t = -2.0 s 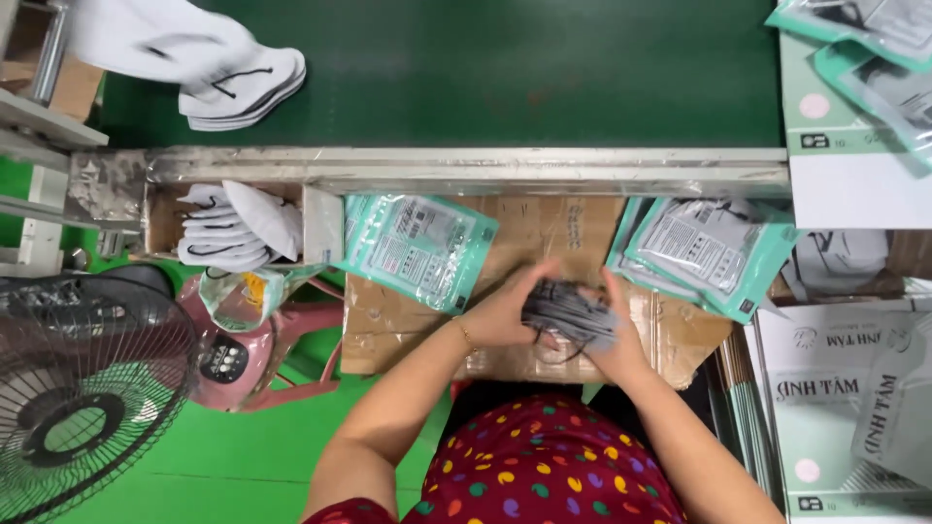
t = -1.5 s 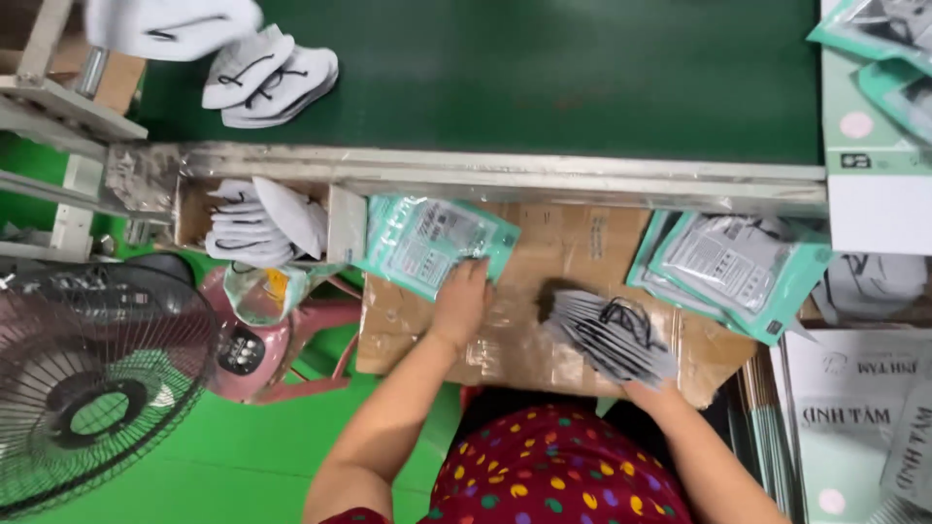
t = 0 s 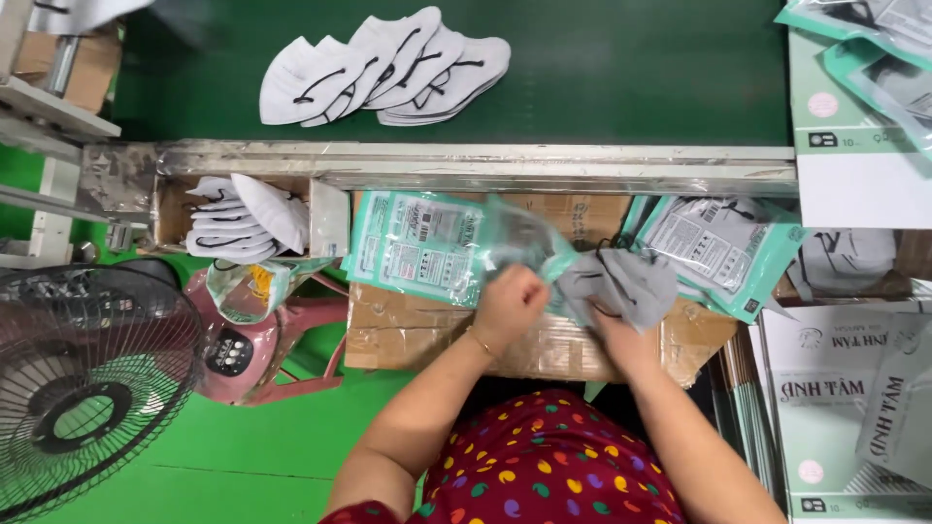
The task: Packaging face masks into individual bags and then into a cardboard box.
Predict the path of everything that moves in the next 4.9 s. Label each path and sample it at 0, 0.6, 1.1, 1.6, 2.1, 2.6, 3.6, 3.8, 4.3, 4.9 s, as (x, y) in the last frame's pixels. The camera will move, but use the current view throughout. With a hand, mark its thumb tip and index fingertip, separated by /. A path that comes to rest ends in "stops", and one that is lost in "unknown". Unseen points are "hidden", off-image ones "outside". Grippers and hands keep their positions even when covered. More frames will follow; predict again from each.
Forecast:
stack of grey face masks: (617, 287) (557, 363) (561, 355) (574, 352) (585, 348) (618, 342) hidden hidden hidden hidden
teal plastic mask bag: (521, 250) (553, 355) (566, 347) (586, 349) (604, 342) (650, 337) (645, 337) (593, 360) hidden hidden
bunch of filled teal mask bags: (714, 250) (714, 250) (714, 250) (714, 250) (714, 250) (714, 250) (646, 299) (603, 338) outside outside
left hand: (545, 287)/(536, 289) (594, 326)/(586, 322) (582, 315)/(581, 310) (599, 323)/(596, 316) (614, 307)/(600, 306) (648, 311)/(643, 304) (577, 310)/(589, 253) (542, 329)/(573, 279) (838, 371)/outside outside
right hand: (590, 305)/(593, 288) (549, 364)/(555, 345) (588, 324)/(585, 318) (598, 331)/(599, 306) (627, 340)/(630, 344) (654, 332)/(652, 329) (647, 362)/(737, 301) (628, 356)/(633, 318) outside outside

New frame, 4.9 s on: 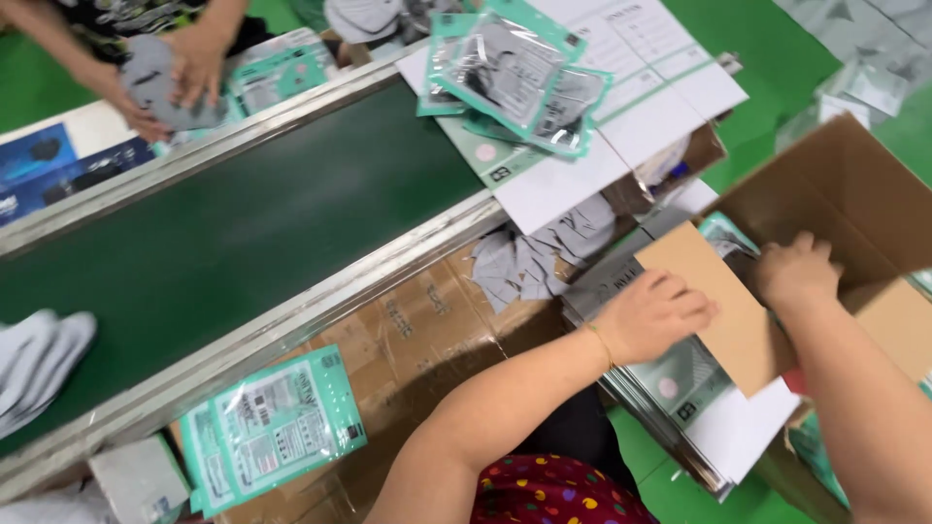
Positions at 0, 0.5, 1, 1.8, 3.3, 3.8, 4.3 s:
pile of filled teal mask bags: (513, 80) (513, 80) (497, 50) (502, 93) (807, 258) hidden hidden
stack of grey face masks: (41, 364) (41, 364) (41, 364) (41, 364) (41, 364) (41, 364) (2, 367)
left hand: (685, 322)/(713, 308) (479, 128)/(451, 106) (535, 95)/(536, 70) (428, 79)/(410, 79) (639, 413)/(661, 374) (348, 284)/(312, 246) (225, 275)/(212, 252)
right hand: (763, 264)/(772, 255) (658, 157)/(638, 119) (533, 2)/(570, 10) (526, 111)/(552, 77) (828, 251)/(822, 222) unknown

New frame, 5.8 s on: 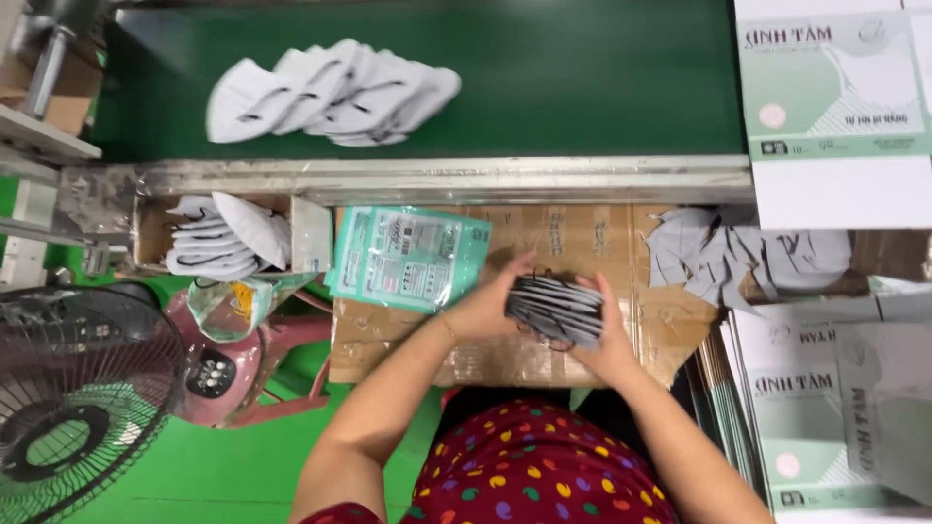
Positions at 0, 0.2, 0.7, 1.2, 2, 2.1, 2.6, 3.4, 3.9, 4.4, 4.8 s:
stack of grey face masks: (556, 309) (558, 316) (580, 334) (578, 320) (518, 367) (515, 361) (528, 358) (542, 335) (590, 265) stops
teal plastic mask bag: (419, 258) (419, 258) (422, 267) (496, 302) (517, 363) (514, 354) (528, 352) (543, 328) (602, 263) stops
single grey face mask: (252, 229) (252, 229) (252, 229) (252, 229) (252, 229) (252, 229) (252, 229) (252, 229) (252, 229) (252, 229) (225, 224)
left hand: (544, 344)/(540, 254) (539, 353)/(545, 274) (462, 285)/(457, 269) (510, 308)/(502, 307) (527, 288)/(522, 286) (536, 300)/(530, 299) (539, 322)/(533, 315) (513, 300)/(512, 282) (486, 290)/(483, 271) (369, 281)/(356, 268) (230, 269)/(196, 271)
right hand: (560, 345)/(589, 284) (550, 345)/(549, 316) (571, 337)/(580, 307) (537, 311)/(545, 295) (536, 367)/(531, 357) (538, 370)/(536, 361) (547, 336)/(553, 307) (597, 314)/(596, 318) (604, 312)/(615, 290) (552, 349)/(550, 336) (556, 342)/(555, 331)

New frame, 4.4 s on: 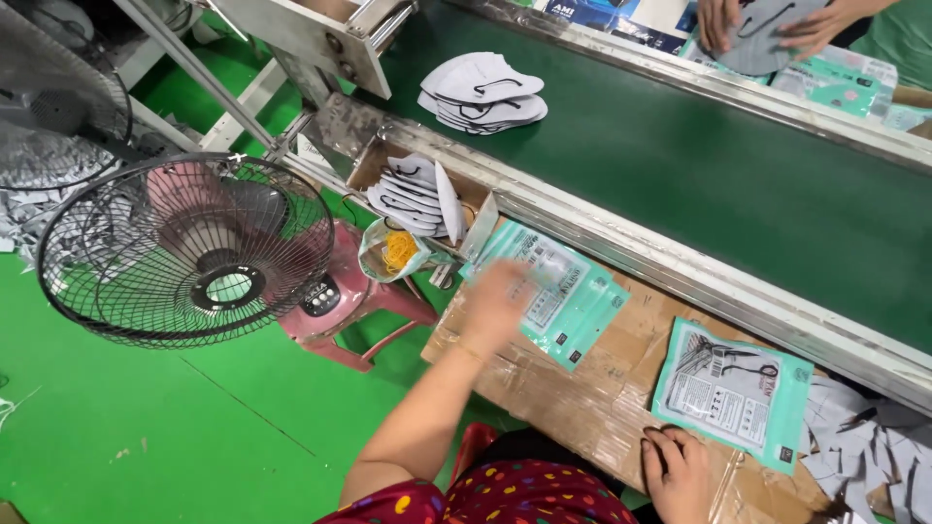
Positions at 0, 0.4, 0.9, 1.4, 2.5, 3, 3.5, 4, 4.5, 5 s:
single grey face mask: (449, 202) (451, 181) (632, 364) (623, 325) hidden hidden hidden hidden hidden hidden
stack of grey face masks: (482, 95) (482, 95) (482, 95) (482, 95) (482, 95) (652, 149) (651, 150) (709, 414) (640, 425) (661, 383)
left hand: (532, 286)/(527, 269) (440, 217)/(420, 205) (553, 362)/(549, 289) (429, 180)/(423, 165) (446, 222)/(428, 180) (580, 124)/(593, 94) (636, 184)/(662, 148) (646, 399)/(703, 374) (598, 385)/(630, 353) (587, 313)/(590, 308)
right hand: (645, 443)/(650, 431) (653, 440)/(657, 428) (638, 378)/(638, 359) (635, 340)/(637, 342) (534, 273)/(518, 245) (692, 437)/(710, 407) (699, 444)/(713, 411) (680, 431)/(706, 400) (645, 430)/(660, 402) (637, 388)/(635, 371)

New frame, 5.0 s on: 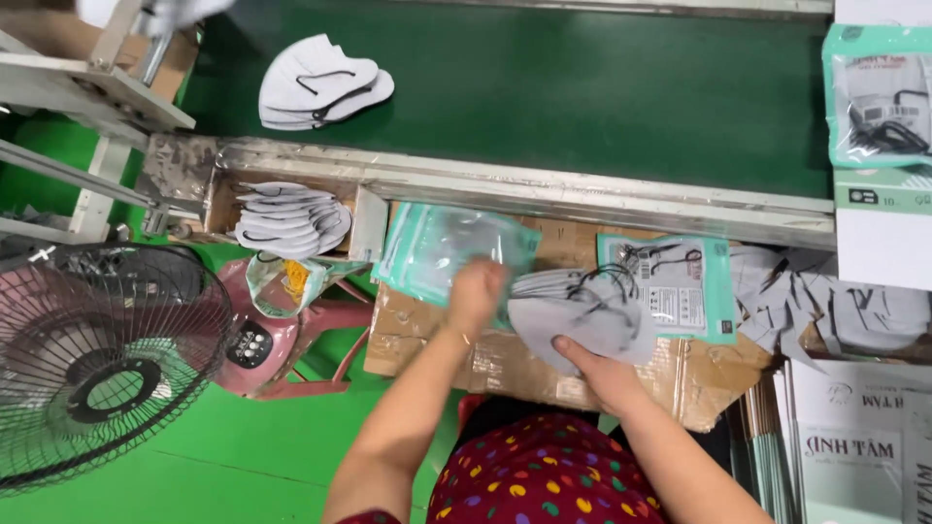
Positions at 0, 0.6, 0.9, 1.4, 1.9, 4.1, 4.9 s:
stack of grey face masks: (582, 316) (580, 319) (547, 369) (561, 369) (640, 295) hidden hidden
teal plastic mask bag: (469, 259) (535, 346) (545, 359) (562, 364) (651, 292) (825, 241) outside
filled teal mask bag: (881, 99) (881, 99) (881, 99) (881, 99) (881, 99) outside hidden
left hand: (500, 273)/(501, 267) (538, 287)/(534, 283) (571, 314)/(567, 311) (586, 332)/(575, 328) (592, 292)/(590, 255) (788, 217)/(819, 197) outside
right hand: (564, 330)/(558, 313) (575, 343)/(575, 331) (558, 375)/(555, 359) (592, 341)/(591, 339) (686, 307)/(681, 314) outside outside

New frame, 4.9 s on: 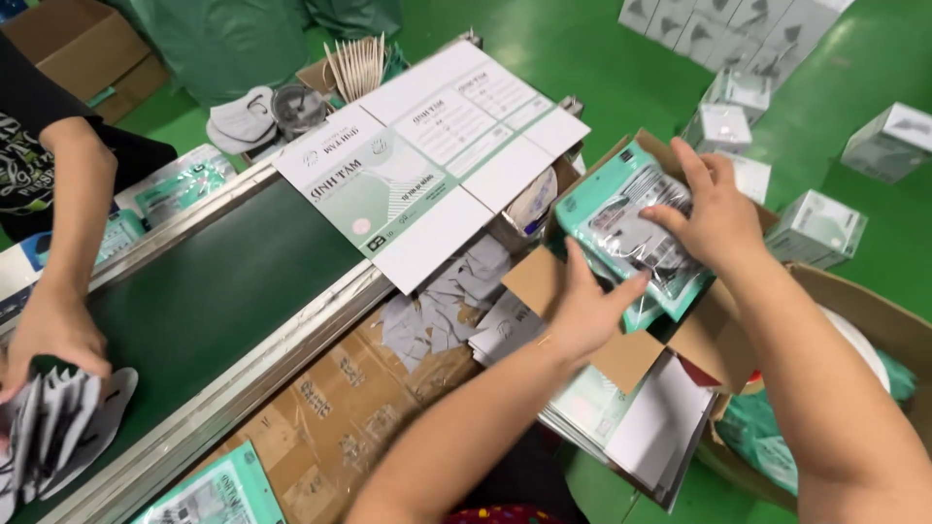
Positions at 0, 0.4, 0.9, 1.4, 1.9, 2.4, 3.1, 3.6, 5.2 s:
white cardboard box with brown flaps: (641, 277) (641, 277) (641, 277) (641, 277) (637, 260) (665, 279) (653, 267) (646, 252) (640, 279)
orange tape dispenser: hidden hidden (725, 310) (725, 310) (725, 310) (725, 310) (725, 310) (725, 310) (661, 258)
left hand: (634, 283)/(578, 231) (627, 293)/(652, 265) (616, 279)/(634, 245) (609, 278)/(627, 245) (567, 303)/(551, 287) (543, 258)/(542, 232) (606, 293)/(606, 273) (602, 267)/(566, 199) (546, 243)/(538, 259)
right hand: (644, 224)/(686, 144) (753, 186)/(770, 124) (750, 259)/(725, 237) (693, 297)/(664, 270) (657, 254)/(655, 197) (617, 273)/(621, 218) (650, 379)/(646, 302) (697, 248)/(691, 234) (755, 221)/(724, 225)

